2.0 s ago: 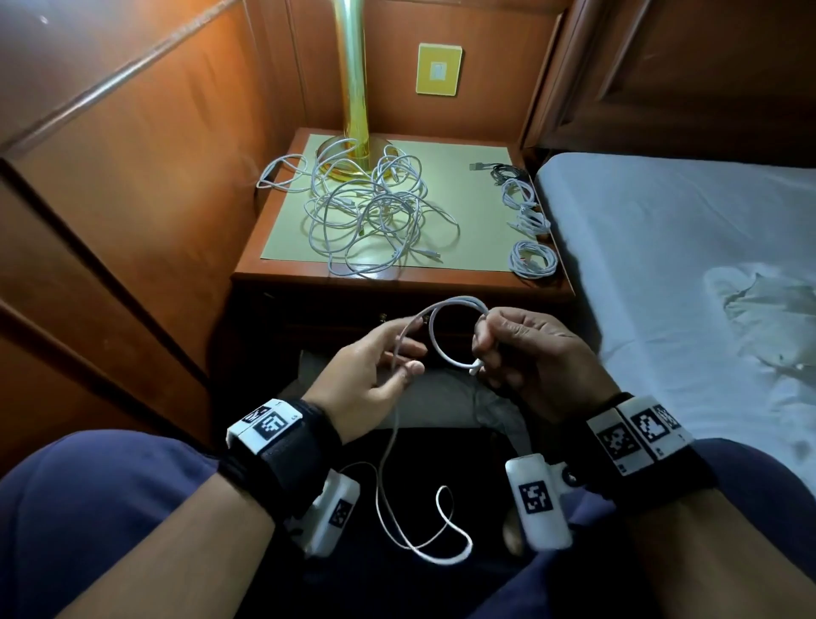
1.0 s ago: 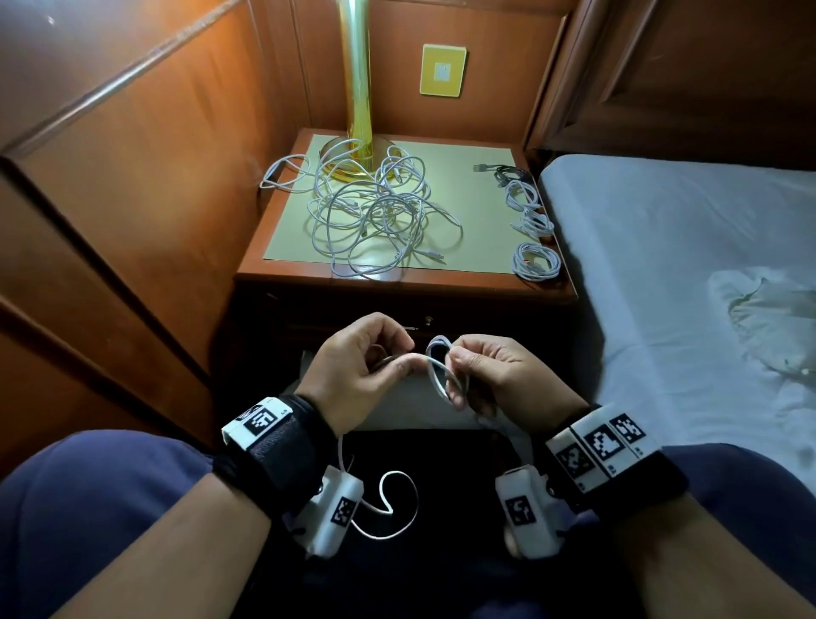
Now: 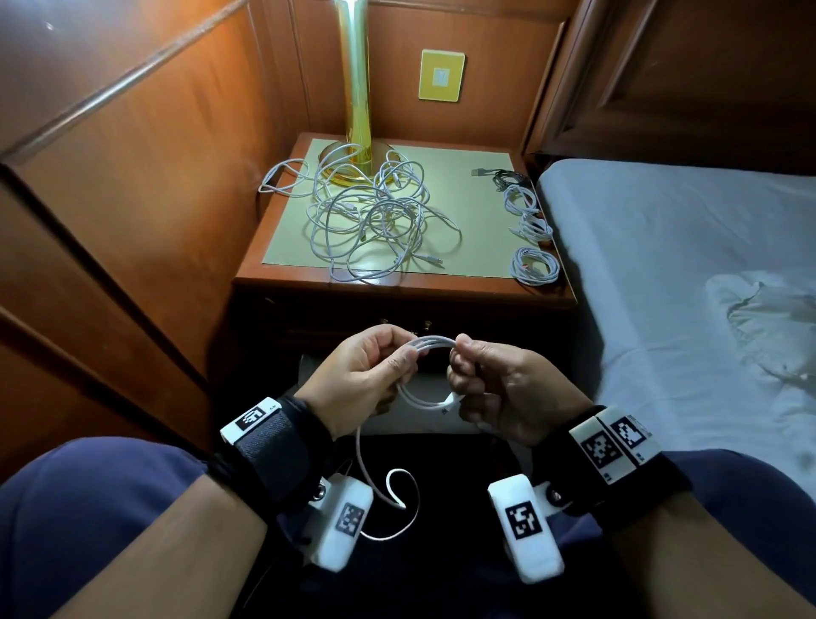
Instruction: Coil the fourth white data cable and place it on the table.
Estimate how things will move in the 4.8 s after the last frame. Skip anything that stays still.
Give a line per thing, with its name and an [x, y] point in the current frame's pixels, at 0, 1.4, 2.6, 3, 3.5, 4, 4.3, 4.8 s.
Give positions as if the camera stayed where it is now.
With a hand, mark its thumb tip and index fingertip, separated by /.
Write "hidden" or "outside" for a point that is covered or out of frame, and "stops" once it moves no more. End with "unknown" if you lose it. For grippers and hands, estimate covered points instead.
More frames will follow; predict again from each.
white data cable: [428, 373] [519, 304] [442, 376] [434, 378] [436, 381] [436, 383] [453, 348] [500, 309]
left hand: [414, 348]/[422, 357] [344, 313]/[350, 300] [419, 346]/[411, 352] [418, 365]/[408, 373] [423, 366]/[414, 383] [420, 344]/[409, 384] [392, 332]/[395, 338] [398, 359]/[410, 363]
right hand: [459, 335]/[470, 368] [571, 283]/[578, 318] [451, 345]/[467, 389] [455, 325]/[468, 377] [463, 333]/[465, 372] [457, 338]/[488, 376] [493, 312]/[514, 352] [542, 290]/[551, 330]

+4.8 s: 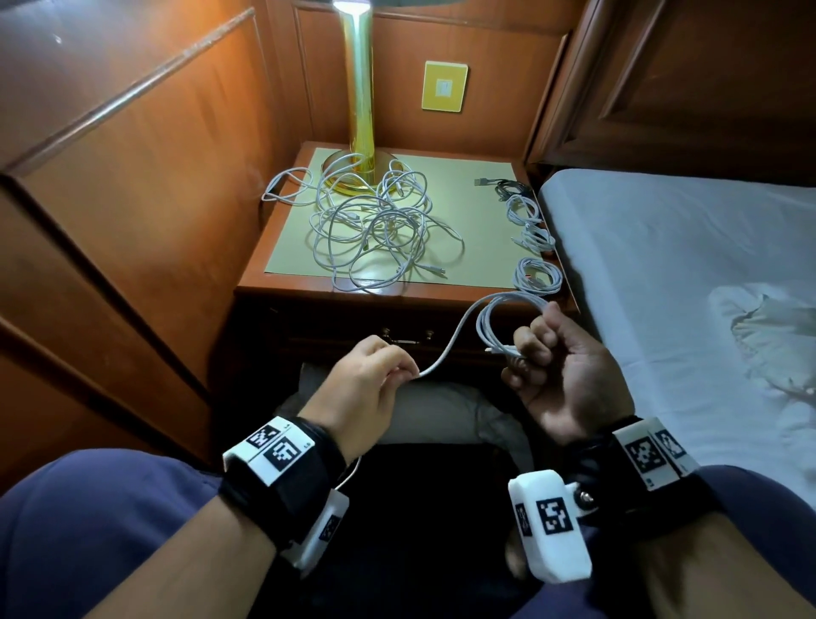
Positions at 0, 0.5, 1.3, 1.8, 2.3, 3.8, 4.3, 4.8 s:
white data cable: [504, 322] [450, 370] [437, 396] [441, 381] [433, 378] [562, 312] [478, 344] [486, 333]
left hand: [401, 371]/[413, 375] [434, 393]/[446, 388] [406, 352]/[391, 351] [411, 345]/[419, 369] [419, 381]/[437, 356] [372, 349]/[327, 380] [434, 427]/[444, 402] [393, 376]/[399, 378]
right hand: [546, 303]/[556, 344] [456, 365]/[460, 398] [447, 352]/[474, 394] [464, 333]/[478, 380] [455, 335]/[453, 389] [607, 276]/[597, 320] [514, 319]/[519, 349] [506, 318]/[503, 338]

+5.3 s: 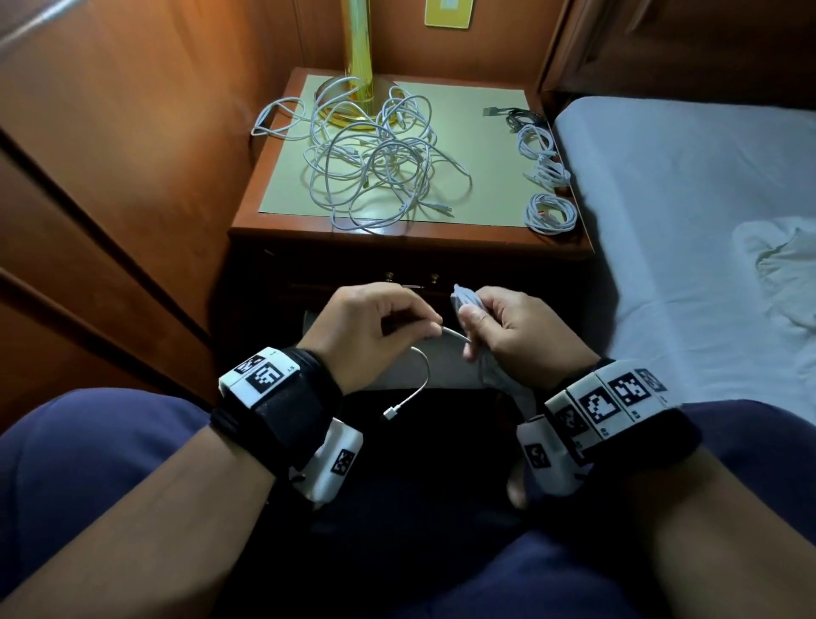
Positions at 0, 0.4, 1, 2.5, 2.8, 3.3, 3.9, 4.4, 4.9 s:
white data cable: [467, 313] [443, 328] [446, 319] [433, 308] [443, 291] [505, 259] [471, 272] [450, 276] [426, 289]
left hand: [437, 326]/[435, 321] [425, 287]/[435, 302] [413, 279]/[431, 310] [431, 312]/[432, 280] [420, 306]/[397, 297] [409, 282]/[413, 306] [440, 328]/[436, 329] [438, 299]/[426, 307] [417, 299]/[421, 304]
right hand: [463, 307]/[472, 335] [449, 291]/[459, 332] [478, 256]/[483, 309] [459, 264]/[446, 318] [470, 261]/[476, 304] [545, 226]/[533, 271] [519, 240]/[503, 280] [483, 264]/[463, 266] [453, 290]/[443, 291]

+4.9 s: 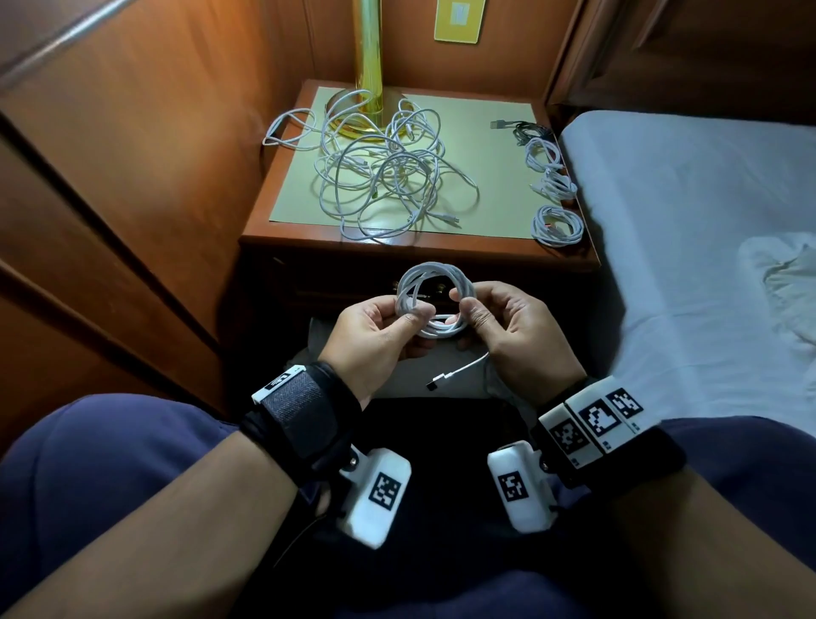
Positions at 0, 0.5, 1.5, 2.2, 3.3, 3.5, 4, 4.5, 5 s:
white data cable: [435, 300] [441, 310] [431, 311] [422, 306] [437, 316] [435, 319] [418, 301] [438, 333] [423, 319]
left hand: [426, 310]/[429, 314] [434, 317]/[432, 299] [421, 307]/[423, 296] [410, 294]/[409, 281] [421, 306]/[431, 301] [424, 316]/[418, 313] [408, 301]/[398, 296] [427, 333]/[412, 326] [416, 320]/[399, 317]
right hand: [462, 302]/[452, 302] [463, 310]/[460, 327] [435, 331]/[452, 342] [446, 295]/[458, 333] [480, 337]/[456, 329] [461, 333]/[462, 319] [469, 333]/[457, 312] [425, 326]/[438, 305] [454, 330]/[449, 293]

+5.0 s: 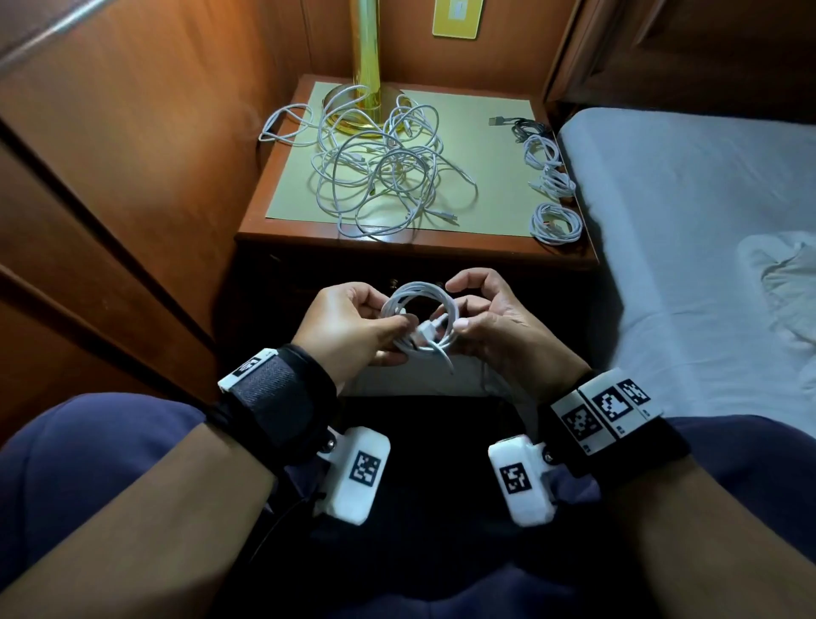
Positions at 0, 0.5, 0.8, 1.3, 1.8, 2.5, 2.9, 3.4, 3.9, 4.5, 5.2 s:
white data cable: [421, 318] [418, 324] [421, 320] [443, 349] [465, 257] [543, 220] [544, 233] [551, 237] [546, 246] [549, 250] [558, 244]
left hand: [414, 319]/[397, 316] [410, 323]/[393, 319] [414, 322]/[396, 315] [435, 344]/[432, 329] [458, 253]/[450, 243] [537, 216]/[525, 214] [544, 225]/[531, 199] [539, 220]/[525, 210] [534, 231]/[520, 227] [543, 230]/[529, 227] [541, 230]/[544, 229]
right hand: [453, 329]/[447, 291] [464, 294]/[452, 301] [511, 268]/[493, 276] [469, 313]/[471, 315] [492, 250]/[486, 246] [555, 218]/[546, 211] [560, 236]/[545, 222] [564, 225]/[543, 219] [561, 233]/[544, 225] [565, 235]/[556, 225] [568, 228]/[562, 214]

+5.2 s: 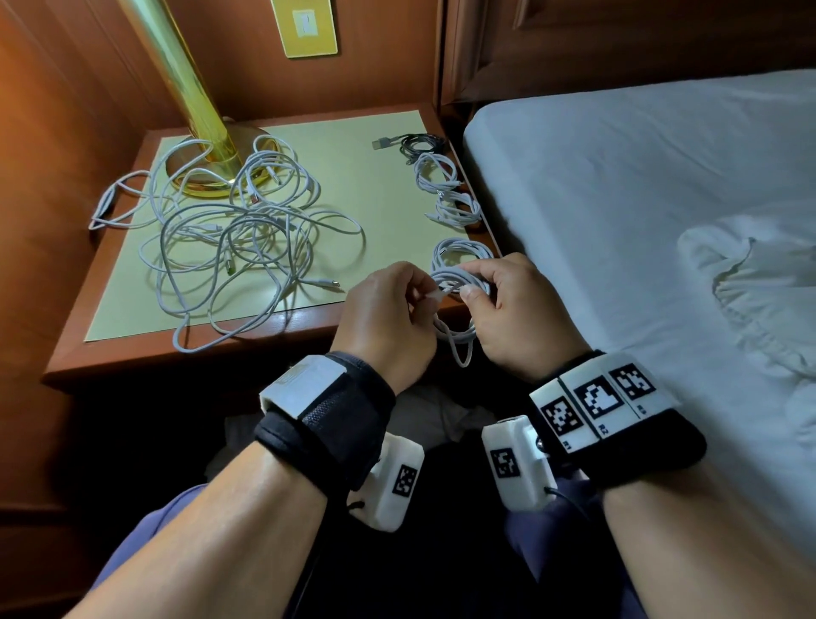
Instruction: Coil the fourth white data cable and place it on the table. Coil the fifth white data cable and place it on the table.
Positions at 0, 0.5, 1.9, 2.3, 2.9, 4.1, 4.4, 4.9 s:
white data cable: [458, 306] [458, 309] [464, 282] [454, 278] [419, 286] [372, 272] stops
tangled white data cable: [237, 257] [237, 257] [237, 257] [237, 257] [237, 257] [196, 257] [186, 260] [169, 264]
left hand: [430, 295]/[433, 293] [419, 290]/[419, 298] [424, 272]/[423, 267] [419, 293]/[413, 297] [359, 310]/[354, 293] [263, 312]/[247, 307] [236, 324]/[225, 310] [186, 332]/[187, 314]
right hand: [465, 283]/[458, 262] [467, 279]/[455, 265] [465, 255]/[478, 302] [453, 280]/[466, 261] [417, 280]/[432, 261] [360, 291]/[372, 298] [302, 314]/[316, 323] [213, 286]/[234, 275]

